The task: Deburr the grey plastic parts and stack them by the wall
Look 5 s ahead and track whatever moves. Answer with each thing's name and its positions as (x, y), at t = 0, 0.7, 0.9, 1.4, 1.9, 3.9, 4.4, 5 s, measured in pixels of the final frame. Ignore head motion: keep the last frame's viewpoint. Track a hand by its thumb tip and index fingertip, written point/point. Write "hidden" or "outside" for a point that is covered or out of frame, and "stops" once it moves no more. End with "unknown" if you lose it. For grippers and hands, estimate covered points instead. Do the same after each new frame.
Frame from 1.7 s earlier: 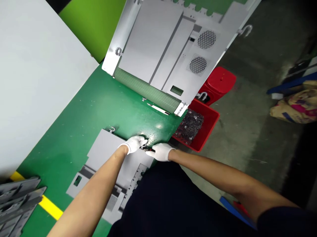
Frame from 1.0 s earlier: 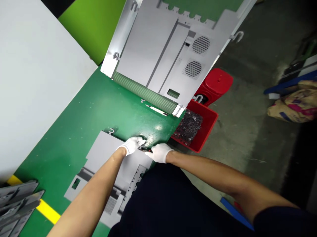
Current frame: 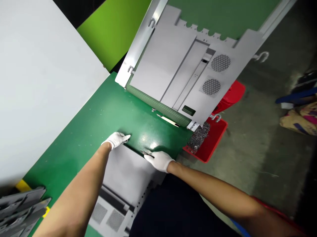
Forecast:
grey plastic panel: (119, 190) (111, 189) (114, 187) (114, 184) (112, 184) (132, 177) (110, 222) outside
side cutting pliers: (149, 154) (131, 151) (131, 151) (129, 149) (127, 151) (171, 153) (163, 146) (163, 146)
slim utility knife: (168, 120) (168, 120) (168, 120) (168, 120) (168, 120) (168, 120) (159, 140) (145, 174)
left hand: (132, 137)/(127, 143) (126, 138)/(120, 145) (125, 139)/(120, 145) (128, 139)/(123, 144) (126, 139)/(122, 144) (157, 158)/(152, 155) unknown
right hand: (145, 156)/(151, 160) (125, 153)/(134, 156) (125, 152)/(135, 155) (124, 153)/(134, 152) (123, 152)/(132, 154) (172, 158)/(178, 158) unknown

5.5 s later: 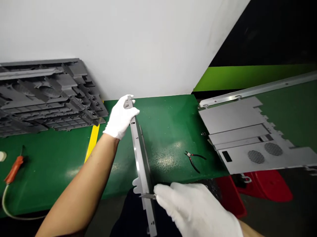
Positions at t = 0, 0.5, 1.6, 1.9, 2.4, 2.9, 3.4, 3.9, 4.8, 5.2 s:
grey plastic panel: (142, 168) (142, 165) (142, 164) (142, 164) (142, 164) (144, 164) (140, 165) (135, 159) (138, 158) (138, 158)
slim utility knife: (153, 196) (160, 193) (161, 198) (162, 201) (163, 204) (169, 188) (164, 165) (142, 115) stops
left hand: (137, 112)/(134, 98) (133, 113)/(131, 99) (133, 113)/(132, 100) (134, 114)/(132, 100) (134, 113)/(132, 100) (134, 113)/(133, 100) (129, 106)/(129, 104) (121, 97)/(127, 103) (124, 98)/(128, 104) (124, 97)/(128, 104)
right hand: (158, 202)/(161, 213) (152, 196)/(173, 211) (158, 198)/(171, 206) (160, 200)/(173, 208) (161, 205)/(175, 212) (148, 191)/(164, 205) (150, 164)/(165, 178) (128, 112)/(144, 117) (131, 113)/(146, 117) (133, 118)/(147, 121)

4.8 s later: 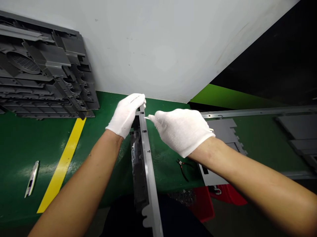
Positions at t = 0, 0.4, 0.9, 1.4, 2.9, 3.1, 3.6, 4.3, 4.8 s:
grey plastic panel: (145, 168) (145, 168) (145, 168) (145, 167) (113, 173) (109, 172) (123, 161) (144, 171) (150, 164)
slim utility knife: (150, 118) (149, 121) (149, 122) (147, 129) (179, 186) (183, 188) (188, 191) (183, 170) (177, 193)
left hand: (144, 98)/(147, 106) (144, 97)/(147, 105) (145, 98)/(148, 106) (144, 97)/(147, 105) (101, 136)/(89, 144) (140, 144)/(140, 134) (137, 150)/(139, 143) (156, 135)/(142, 139) (159, 125)/(154, 112)
right hand: (153, 118)/(164, 124) (153, 124)/(164, 128) (153, 123)/(165, 128) (150, 128)/(165, 135) (178, 180)/(174, 190) (182, 183)/(177, 192) (189, 181)/(181, 190) (186, 168)/(179, 181) (186, 191)/(198, 213)

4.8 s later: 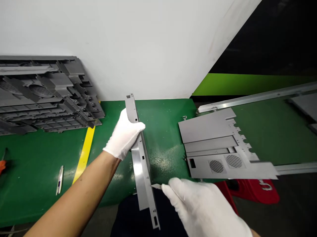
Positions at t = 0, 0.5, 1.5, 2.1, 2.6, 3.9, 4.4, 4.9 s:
grey plastic panel: (142, 163) (146, 160) (148, 159) (148, 159) (149, 159) (141, 152) (141, 150) (143, 150)
slim utility knife: (159, 187) (160, 187) (165, 190) (166, 193) (168, 201) (142, 105) (139, 101) (140, 101)
left hand: (145, 126)/(140, 114) (146, 128)/(143, 116) (149, 128)/(146, 116) (149, 127)/(146, 116) (150, 127)/(146, 114) (134, 91)/(139, 98) (134, 93)/(138, 99) (136, 95)/(138, 99)
right hand: (165, 185)/(181, 205) (169, 192)/(181, 202) (172, 196)/(184, 201) (178, 200)/(186, 208) (175, 200)/(191, 215) (143, 103)/(155, 112) (139, 99)/(153, 105) (143, 102)/(154, 106)

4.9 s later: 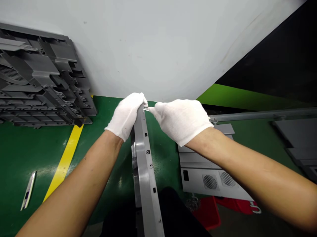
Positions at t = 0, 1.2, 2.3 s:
right hand: (152, 112)/(163, 117) (156, 115)/(164, 120) (155, 117)/(167, 122)

